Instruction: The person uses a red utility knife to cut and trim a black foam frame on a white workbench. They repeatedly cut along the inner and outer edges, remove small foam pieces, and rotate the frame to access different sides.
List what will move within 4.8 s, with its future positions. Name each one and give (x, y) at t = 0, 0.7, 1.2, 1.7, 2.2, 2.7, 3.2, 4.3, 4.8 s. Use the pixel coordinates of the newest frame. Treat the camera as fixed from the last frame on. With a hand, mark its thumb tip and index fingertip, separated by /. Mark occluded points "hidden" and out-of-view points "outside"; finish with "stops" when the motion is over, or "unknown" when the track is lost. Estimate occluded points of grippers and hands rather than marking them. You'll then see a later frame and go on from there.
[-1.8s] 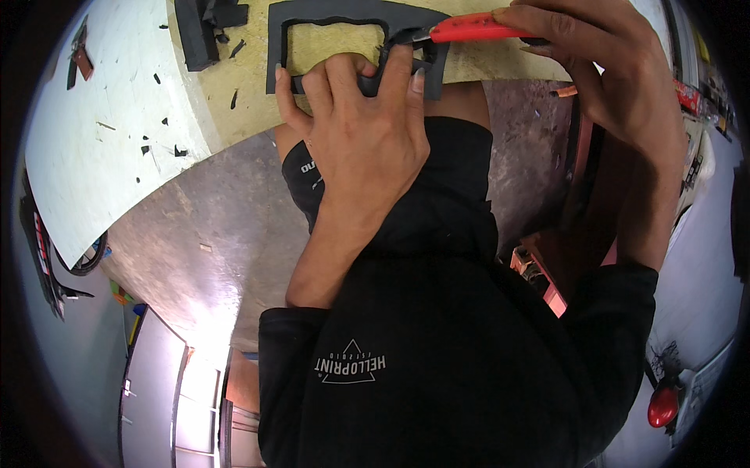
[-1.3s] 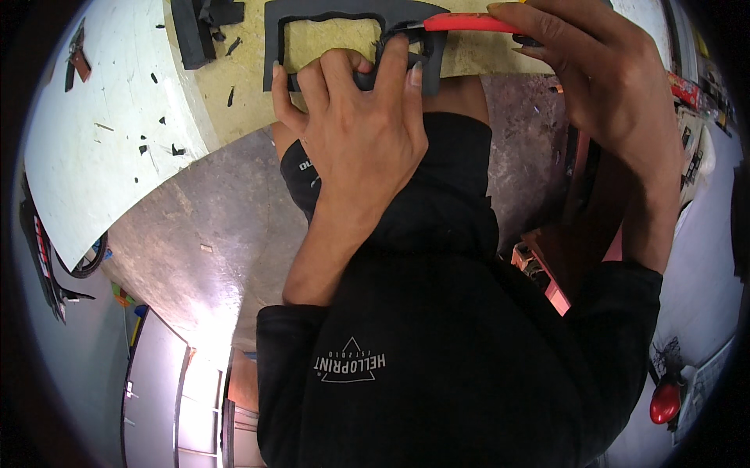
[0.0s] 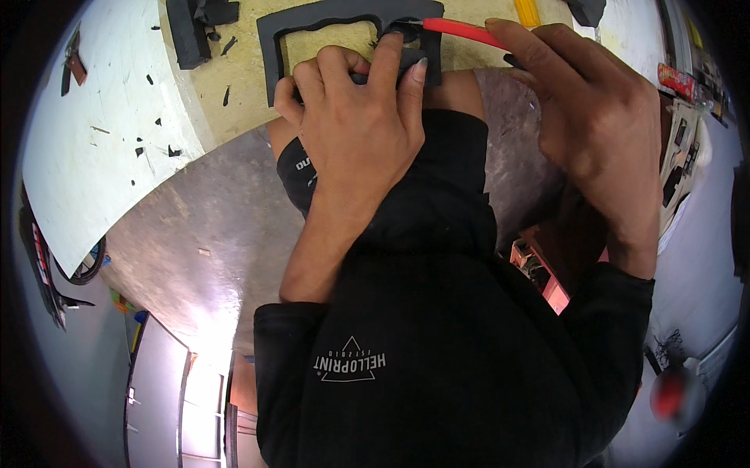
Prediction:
red utility knife: (475, 33) (544, 71) outside hidden hidden (505, 50) outside (420, 36) (398, 26)
black foam frame: (349, 49) (348, 48) (345, 50) (348, 51) (349, 48) (333, 8) (392, 27) (395, 16) (398, 15)
left hand: (417, 72)/(395, 40) (416, 84)/(393, 40) (410, 81)/(385, 43) (416, 86)/(391, 43) (418, 82)/(392, 41) (380, 50)/outside (339, 49)/(317, 10) (331, 55)/outside (330, 58)/outside
right hand: (541, 74)/(501, 33) (556, 110)/(560, 60) (544, 17)/outside unknown

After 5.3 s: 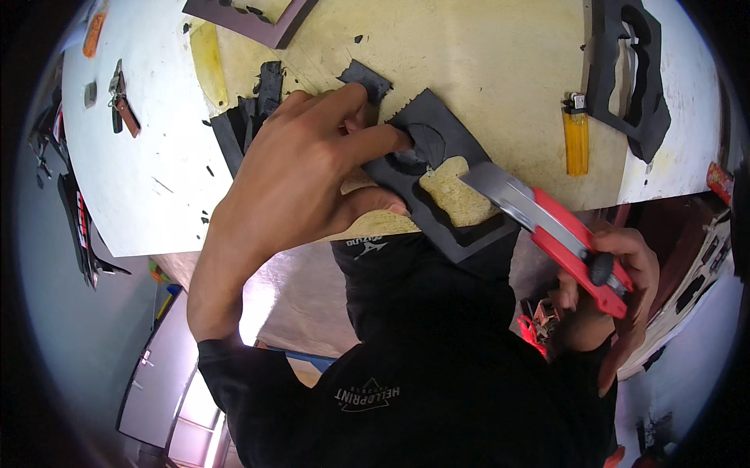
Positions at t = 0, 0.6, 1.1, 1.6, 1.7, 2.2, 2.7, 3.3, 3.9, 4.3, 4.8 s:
red utility knife: (557, 232) (645, 184) (638, 220) (527, 240) (519, 244) (505, 266) (500, 265) (468, 257) (454, 268) (497, 257) (481, 237)
black foam frame: (438, 178) (451, 186) (451, 186) (444, 180) (442, 179) (437, 177) (440, 173) (432, 158) (431, 161) stops
left hand: (388, 210)/(390, 150) (382, 35)/outside unknown
right hand: (576, 384)/(593, 234) (684, 269)/(671, 183) (653, 255)/(641, 205) (489, 249)/(522, 199) (487, 240)/(513, 203) (467, 239)/(475, 202) (472, 243)/(472, 213) (439, 236)/(436, 179) (449, 238)/(416, 186) (482, 234)/(440, 185) (453, 212)/(433, 173)

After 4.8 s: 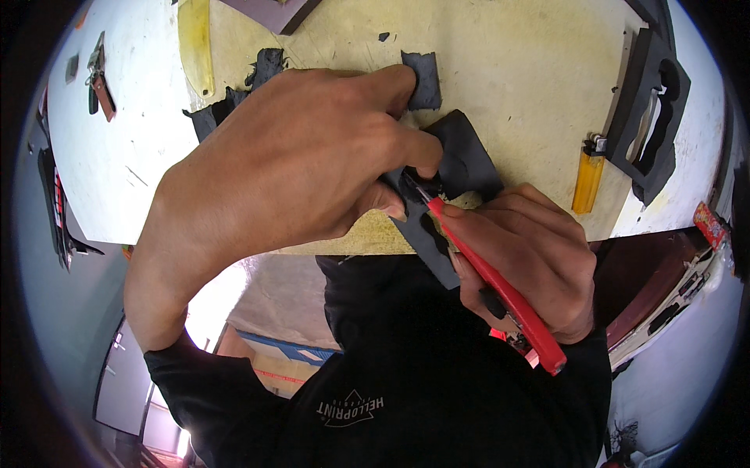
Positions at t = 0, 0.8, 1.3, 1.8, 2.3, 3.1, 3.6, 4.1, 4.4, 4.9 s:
red utility knife: (492, 278) (514, 274) (567, 285) (536, 256) (526, 262) (603, 310) (535, 368) (502, 389) (506, 396) (513, 379)
black foam frame: (448, 194) (448, 195) (451, 195) (466, 200) (452, 202) (430, 259) (400, 396) (396, 414) (402, 414) (410, 401)
small black foam scrap: hidden hidden hidden (418, 174) (380, 142) (309, 122) stops
small black foam offcut: hidden hidden hidden hidden (449, 163) (440, 206) (428, 347) (410, 383) (429, 373) (438, 358)
left hand: (374, 205)/(404, 167) (380, 202)/(402, 163) (387, 203)/(409, 164) (397, 183)/(403, 167) (354, 154)/(349, 139) (428, 235)/(397, 153) (436, 374)/(346, 309) (424, 393)/(378, 356) (407, 367)/(365, 341) (407, 346)/(381, 327)
right hand: (462, 244)/(454, 209) (489, 268)/(457, 220) (539, 293)/(529, 252) (506, 257)/(541, 218) (498, 251)/(531, 212) (622, 310)/(609, 269) (454, 361)/(466, 311) (435, 385)/(434, 355) (445, 392)/(438, 368) (463, 372)/(451, 356)

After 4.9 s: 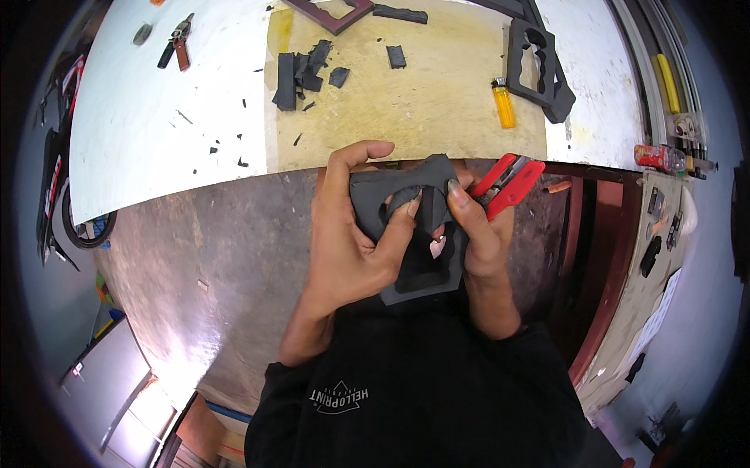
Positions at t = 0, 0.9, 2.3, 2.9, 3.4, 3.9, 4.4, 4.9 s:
red utility knife: (498, 191) (483, 174) (486, 156) (490, 151) (476, 155) (472, 147) (489, 152) (509, 161)
black foam frame: (412, 228) (408, 215) (408, 169) (407, 119) (382, 121) (380, 114) (376, 111) (376, 107)
small black foam offcut: (430, 208) (423, 203) (356, 102) (339, 82) stops
left hand: (401, 200)/(381, 152) (416, 187)/(407, 154) (332, 107)/(347, 95) (420, 141)/(403, 117) (411, 124)/(398, 140) (408, 113)/(383, 145) (401, 104)/(382, 140) (403, 98)/(385, 135)
right hand: (452, 187)/(439, 189) (428, 179)/(428, 171) (464, 139)/(449, 130) (455, 128)/(451, 122) (433, 139)/(431, 130) (428, 134)/(424, 127) (462, 130)/(442, 131) (553, 189)/(524, 143)

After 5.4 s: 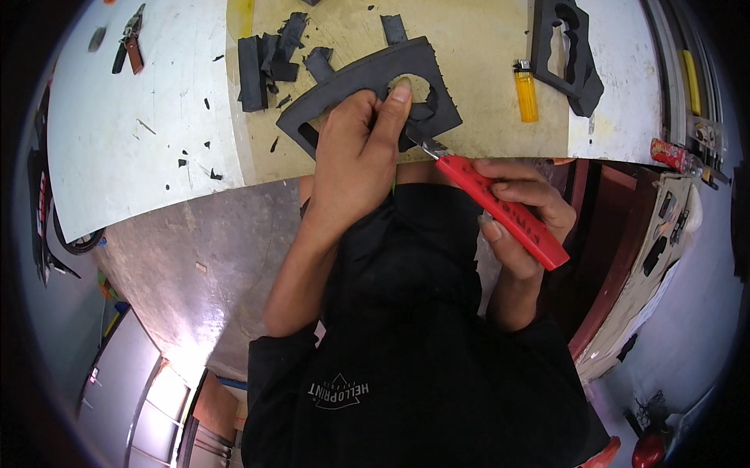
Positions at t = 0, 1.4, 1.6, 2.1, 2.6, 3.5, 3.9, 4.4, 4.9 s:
red utility knife: (492, 201) (516, 194) (526, 196) (537, 186) (545, 202) (528, 186) (537, 176) (559, 188) (533, 175)
black foam frame: (370, 99) (378, 106) (378, 108) (381, 111) (379, 114) (382, 113) stops
left hand: (403, 91)/(383, 134) (419, 100)/(394, 141) (422, 105)/(395, 145) (429, 117)/(401, 143) (429, 129)/(401, 140) (425, 119)/(401, 144) stops
right hand: (476, 221)/(493, 189) (497, 200)/(501, 172) (508, 200)/(506, 173) (518, 197)/(511, 165) (532, 216)/(521, 181) (511, 198)/(505, 170) (526, 190)/(503, 165) (551, 206)/(529, 173) (526, 191)/(506, 163)

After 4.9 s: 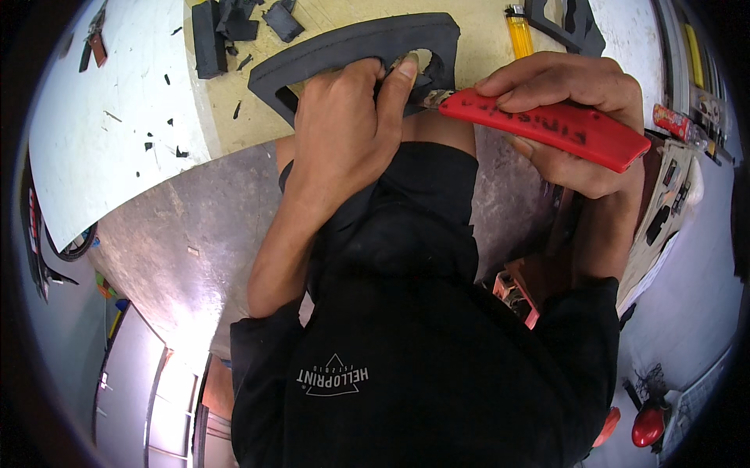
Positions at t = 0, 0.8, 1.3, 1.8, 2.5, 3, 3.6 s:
red utility knife: (537, 124) (535, 132) (512, 132) (490, 133) (530, 158) (499, 151) (539, 136)
left hand: (409, 66)/(381, 100) (407, 60)/(379, 98) (390, 49)/(366, 96) (380, 45)/(362, 94) (388, 52)/(368, 96) (391, 52)/(372, 93) (405, 60)/(375, 97)
right hand: (528, 143)/(504, 108) (528, 153)/(513, 113) (511, 155)/(517, 119) (482, 153)/(490, 118) (516, 173)/(516, 131) (479, 164)/(491, 129) (519, 146)/(507, 110)

